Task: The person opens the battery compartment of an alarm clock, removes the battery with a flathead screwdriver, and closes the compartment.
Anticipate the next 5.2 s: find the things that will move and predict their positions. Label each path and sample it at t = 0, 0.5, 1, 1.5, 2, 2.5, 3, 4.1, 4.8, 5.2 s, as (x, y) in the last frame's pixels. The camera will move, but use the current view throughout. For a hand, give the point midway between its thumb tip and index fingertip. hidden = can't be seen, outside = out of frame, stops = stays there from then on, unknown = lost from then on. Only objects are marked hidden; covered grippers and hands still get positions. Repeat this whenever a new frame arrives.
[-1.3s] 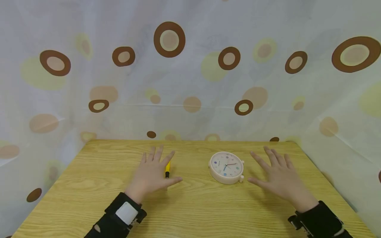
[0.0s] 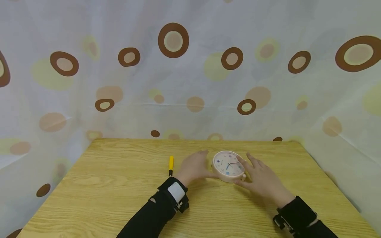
pink round alarm clock: (229, 166) (229, 166) (229, 167) (225, 170) (213, 179) (206, 187) (201, 195) (198, 201) stops
left hand: (218, 162) (226, 166) (224, 165) (219, 169) (208, 174) (199, 178) (194, 183) (191, 185) (192, 186) (187, 190)
right hand: (238, 168) (242, 167) (243, 167) (239, 172) (232, 181) (227, 190) (222, 200) (217, 209) (216, 214) (215, 209)

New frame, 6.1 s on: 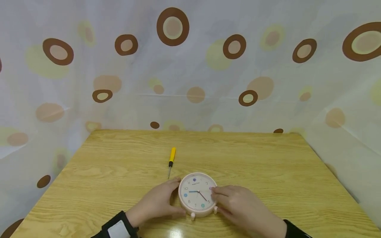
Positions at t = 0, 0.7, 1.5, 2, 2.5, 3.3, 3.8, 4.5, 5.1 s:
pink round alarm clock: (198, 194) (200, 194) (203, 194) (201, 196) (205, 198) stops
left hand: (191, 195) (191, 194) (202, 184) (204, 186) (206, 187) (203, 193) (209, 194) (205, 194) (202, 196)
right hand: (216, 200) (219, 200) (218, 202) (216, 203) (216, 191) (218, 192) (220, 191) (227, 192) (228, 196)

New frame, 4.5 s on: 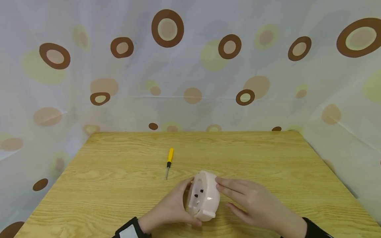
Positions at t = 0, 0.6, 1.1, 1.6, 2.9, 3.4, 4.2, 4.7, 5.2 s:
small pink battery cover: (195, 203) (198, 202) (200, 205) (202, 205) (203, 205) (202, 205) (199, 206) stops
right hand: (223, 192) (224, 196) (225, 203) (226, 205) (229, 207) (220, 205) (212, 205) (217, 214) (218, 212)

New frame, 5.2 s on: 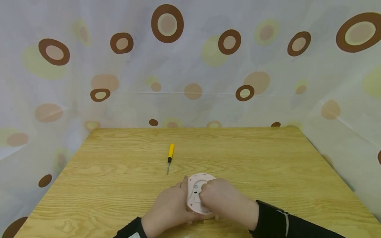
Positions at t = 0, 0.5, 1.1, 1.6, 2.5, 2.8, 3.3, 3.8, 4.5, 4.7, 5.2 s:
small pink battery cover: (198, 200) (197, 199) (197, 199) (197, 198) hidden hidden (222, 181) (233, 184) (236, 195) (236, 195) hidden
right hand: (219, 206) (211, 205) (209, 205) (211, 206) (217, 204) (220, 191) (236, 183) (245, 186) (247, 194) stops

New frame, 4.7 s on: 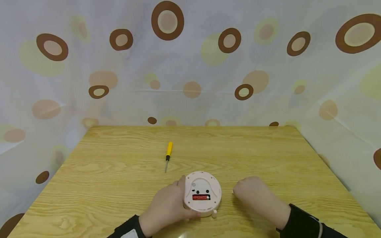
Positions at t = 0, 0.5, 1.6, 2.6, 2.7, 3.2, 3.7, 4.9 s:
right hand: (245, 193) (243, 194) (236, 183) (200, 155) (196, 152) (183, 144) (178, 145) (174, 146)

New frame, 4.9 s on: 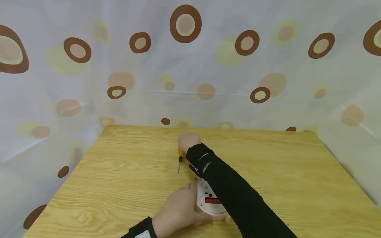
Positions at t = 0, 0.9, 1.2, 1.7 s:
yellow-handled screwdriver: (180, 157) (184, 157) (184, 157) (190, 149)
right hand: (187, 147) (186, 147) (186, 148) (193, 140)

